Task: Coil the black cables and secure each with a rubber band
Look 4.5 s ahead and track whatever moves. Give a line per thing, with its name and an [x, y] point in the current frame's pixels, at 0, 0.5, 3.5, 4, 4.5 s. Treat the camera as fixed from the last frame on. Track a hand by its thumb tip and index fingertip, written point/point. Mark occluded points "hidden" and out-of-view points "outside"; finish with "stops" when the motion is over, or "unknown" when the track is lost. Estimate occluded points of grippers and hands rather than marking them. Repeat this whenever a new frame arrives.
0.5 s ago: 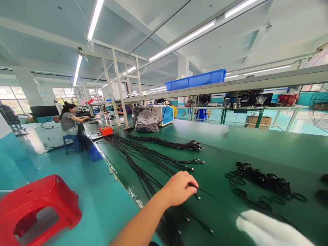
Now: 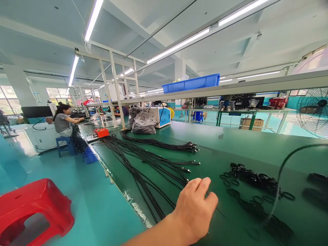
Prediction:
black cable: [271, 213] [229, 222] [273, 235] [270, 233] [270, 228]
left hand: [206, 200]/[210, 195] [231, 222]/[231, 224] [225, 209]/[229, 221] [236, 227]/[236, 234] [214, 209]/[218, 219]

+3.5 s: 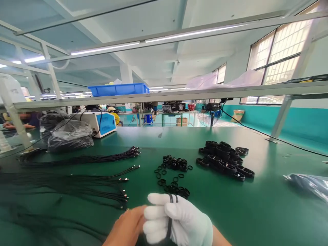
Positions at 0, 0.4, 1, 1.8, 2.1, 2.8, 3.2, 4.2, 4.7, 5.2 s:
black cable: [170, 217] [168, 218] [171, 212] [160, 238] [167, 209] [156, 244] [159, 245] outside outside outside
left hand: [147, 213]/[152, 222] [150, 229]/[150, 236] [140, 218]/[145, 226] [149, 216]/[153, 226] [143, 231]/[148, 239] [148, 213]/[150, 211] [153, 232]/[150, 232] unknown
right hand: [173, 211]/[164, 206] [164, 209]/[154, 208] [171, 201]/[167, 201] [159, 234]/[149, 228] [165, 193]/[157, 187] [145, 235]/outside [155, 245]/outside unknown

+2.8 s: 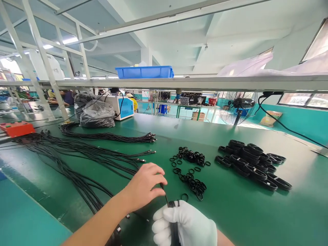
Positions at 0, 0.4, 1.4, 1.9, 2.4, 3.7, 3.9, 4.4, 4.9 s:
black cable: [173, 221] [178, 224] [185, 231] [189, 235] [174, 231] [176, 214] [176, 213] [173, 218] [190, 198]
left hand: [165, 193]/[167, 192] [171, 210]/[167, 209] unknown
right hand: [164, 211]/[157, 220] [174, 222]/[159, 233] unknown

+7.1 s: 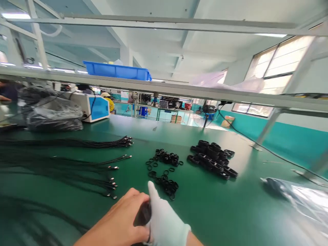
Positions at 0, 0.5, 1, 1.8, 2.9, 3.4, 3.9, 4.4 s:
black cable: [143, 214] [151, 197] [154, 206] [154, 209] [143, 207] [140, 212] [142, 205] [142, 213]
right hand: [139, 245]/[150, 183] [145, 227]/[142, 207] [151, 238]/[144, 207] [156, 228]/[134, 207] [136, 225]/[134, 207] [136, 234]/[129, 210] [138, 223]/[135, 205] [148, 208]/[128, 221]

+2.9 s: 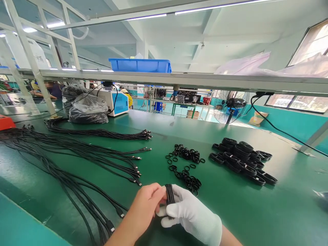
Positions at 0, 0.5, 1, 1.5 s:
left hand: [165, 191]/[166, 199] [157, 192]/[166, 191] [161, 194]/[164, 196] [161, 192]/[167, 181]
right hand: [166, 212]/[161, 195] [166, 220]/[156, 197] [169, 212]/[162, 193] [178, 199]/[157, 207]

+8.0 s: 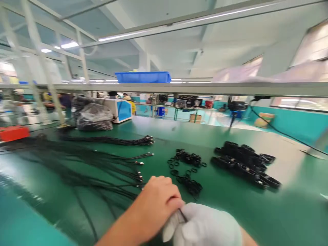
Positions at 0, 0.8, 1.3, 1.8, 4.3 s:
black cable: [183, 216] [181, 182] [223, 180] [199, 198] [192, 194]
left hand: [181, 199]/[181, 210] [163, 187]/[169, 185] unknown
right hand: [173, 217]/[166, 231] [206, 177]/[199, 189] [232, 161]/[222, 152] [203, 189]/[185, 189] [194, 185]/[183, 178]

